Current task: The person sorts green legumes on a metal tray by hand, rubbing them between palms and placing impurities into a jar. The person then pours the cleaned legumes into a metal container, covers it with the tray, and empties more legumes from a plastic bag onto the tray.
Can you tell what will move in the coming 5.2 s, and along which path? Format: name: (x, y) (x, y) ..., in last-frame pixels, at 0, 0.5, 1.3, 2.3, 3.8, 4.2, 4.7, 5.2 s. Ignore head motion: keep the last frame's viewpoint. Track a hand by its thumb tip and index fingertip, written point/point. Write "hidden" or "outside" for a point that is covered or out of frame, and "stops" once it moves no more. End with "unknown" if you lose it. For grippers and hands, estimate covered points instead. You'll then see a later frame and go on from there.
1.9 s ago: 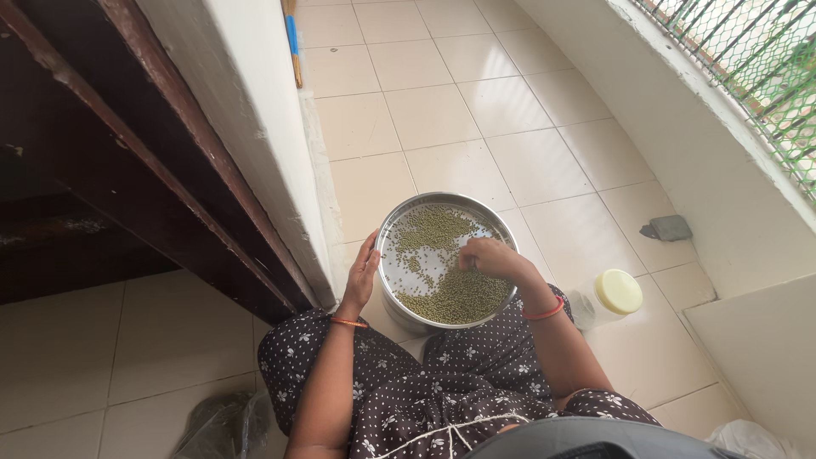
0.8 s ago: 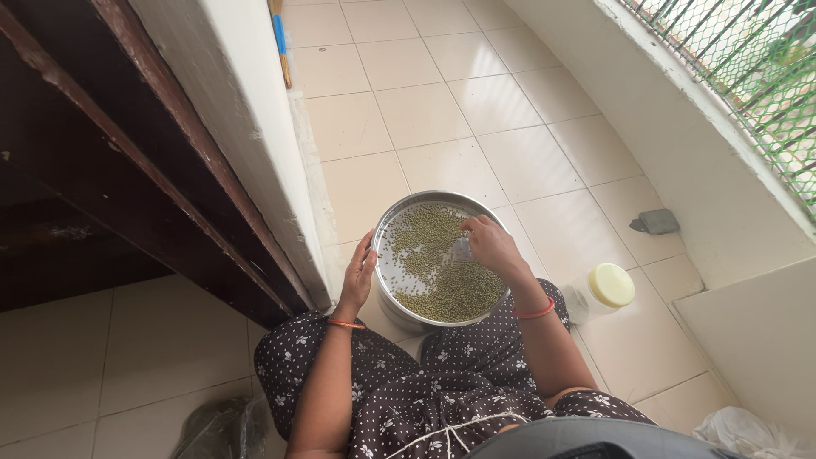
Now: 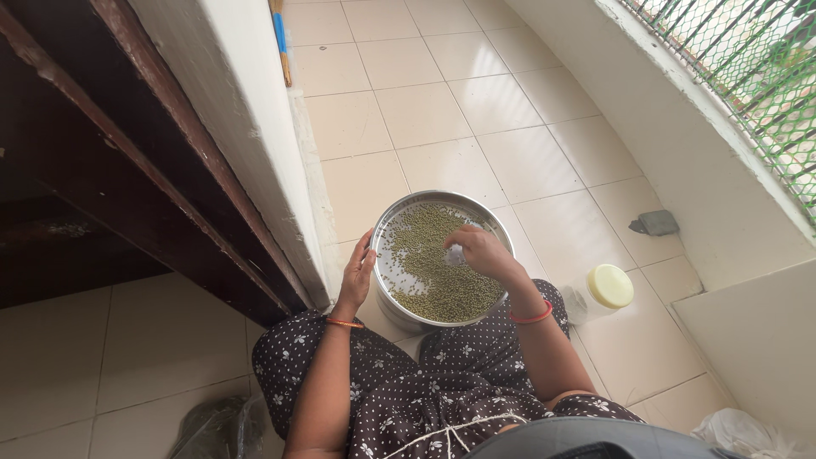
right hand: (466, 245)/(447, 246) (447, 267)/(432, 274) (441, 235)/(418, 223) (434, 286)/(426, 295) (491, 259)/(475, 265) (486, 264)/(466, 257) (499, 279)/(483, 279) (492, 274)/(486, 268)

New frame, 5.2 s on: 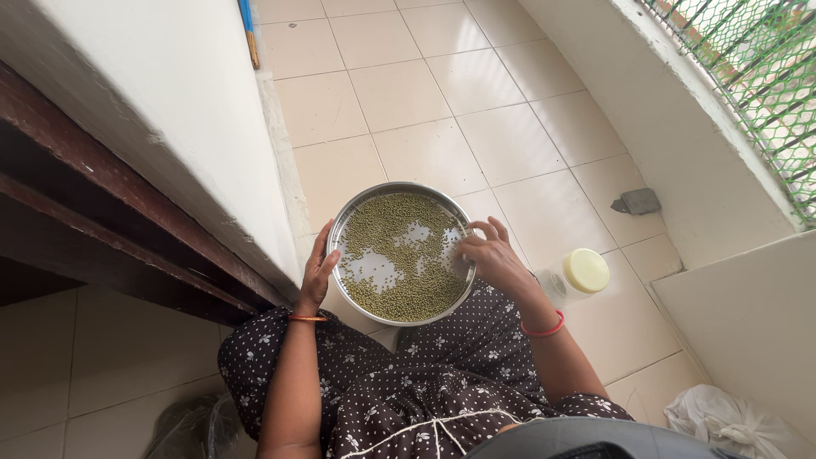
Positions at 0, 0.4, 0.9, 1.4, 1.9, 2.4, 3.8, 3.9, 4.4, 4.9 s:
right hand: (462, 265)/(456, 259) (465, 266)/(468, 270) (424, 247)/(416, 247) (417, 238)/(403, 223) (413, 215)/(398, 200) (443, 269)/(429, 276) (468, 282)/(460, 293) (462, 275)/(448, 284) (468, 278)/(466, 280) (459, 271)/(454, 280)

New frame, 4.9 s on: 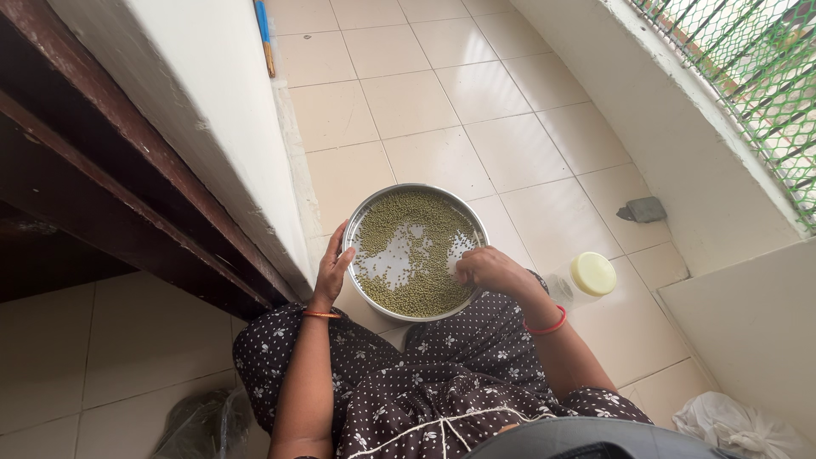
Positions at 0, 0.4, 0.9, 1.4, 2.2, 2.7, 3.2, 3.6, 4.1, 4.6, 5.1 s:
right hand: (469, 271)/(464, 279) (447, 239)/(430, 230) (433, 241)/(415, 232) (413, 246)/(388, 235) (416, 261)/(412, 261) (435, 280)/(428, 285) (456, 266)/(444, 273) (439, 264)/(432, 266) (460, 288)/(454, 300) (477, 274)/(468, 284) (449, 280)/(437, 289)

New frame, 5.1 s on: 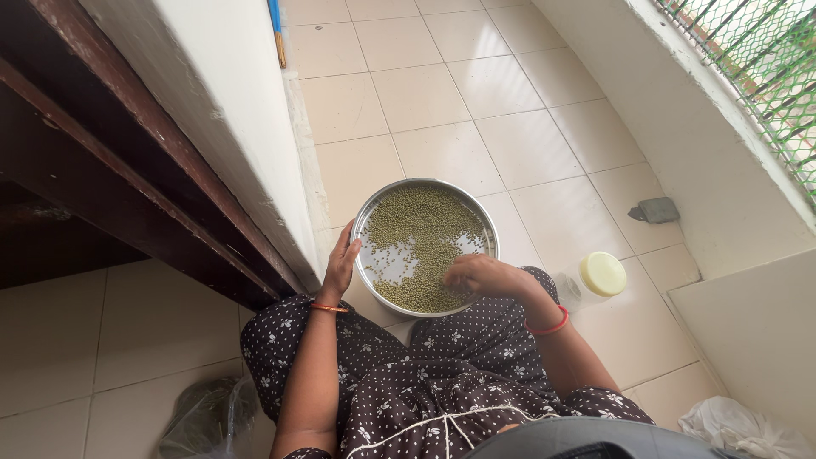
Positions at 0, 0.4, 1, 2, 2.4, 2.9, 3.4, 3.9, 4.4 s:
right hand: (458, 275)/(445, 284) (452, 228)/(434, 216) (427, 226)/(415, 217) (423, 226)/(409, 220) (404, 239)/(389, 243) (381, 287)/(372, 278) (435, 291)/(429, 287) (435, 230)/(424, 229) (414, 260)/(416, 258)

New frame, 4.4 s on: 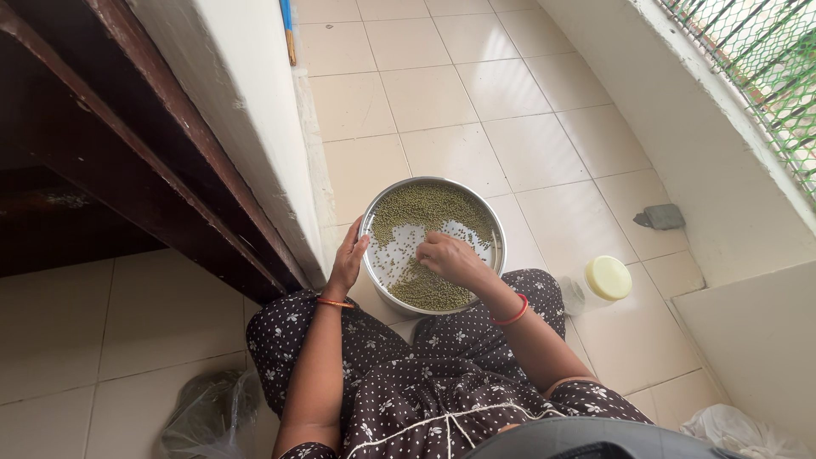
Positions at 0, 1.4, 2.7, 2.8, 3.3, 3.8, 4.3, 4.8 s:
right hand: (419, 259)/(422, 258) (421, 256)/(426, 256) (495, 223)/(494, 216) (516, 217)/(516, 212) (499, 228)/(491, 210) (493, 284)/(487, 287) (462, 266)/(456, 251) (481, 287)/(464, 293)

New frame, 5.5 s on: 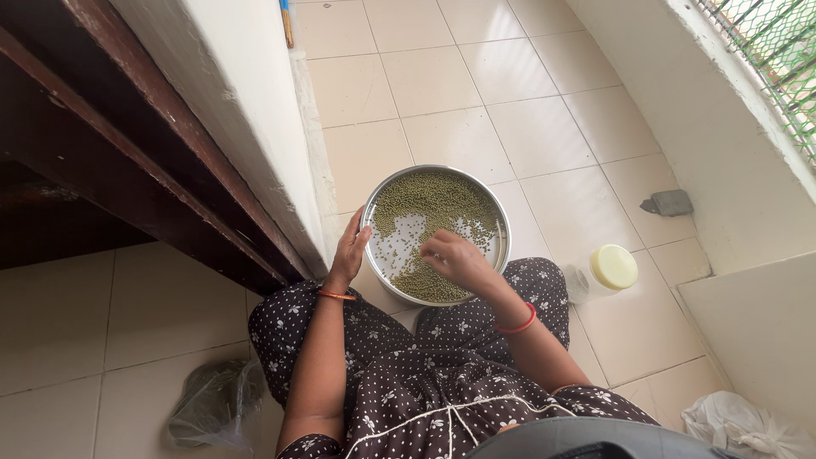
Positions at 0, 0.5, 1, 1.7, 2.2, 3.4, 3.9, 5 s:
right hand: (424, 256)/(424, 254) (421, 261)/(420, 259) (437, 247)/(433, 245) (436, 253)/(433, 250) (426, 252)/(435, 255) (422, 285)/(414, 283) (489, 253)/(475, 259) (480, 242)/(456, 239)

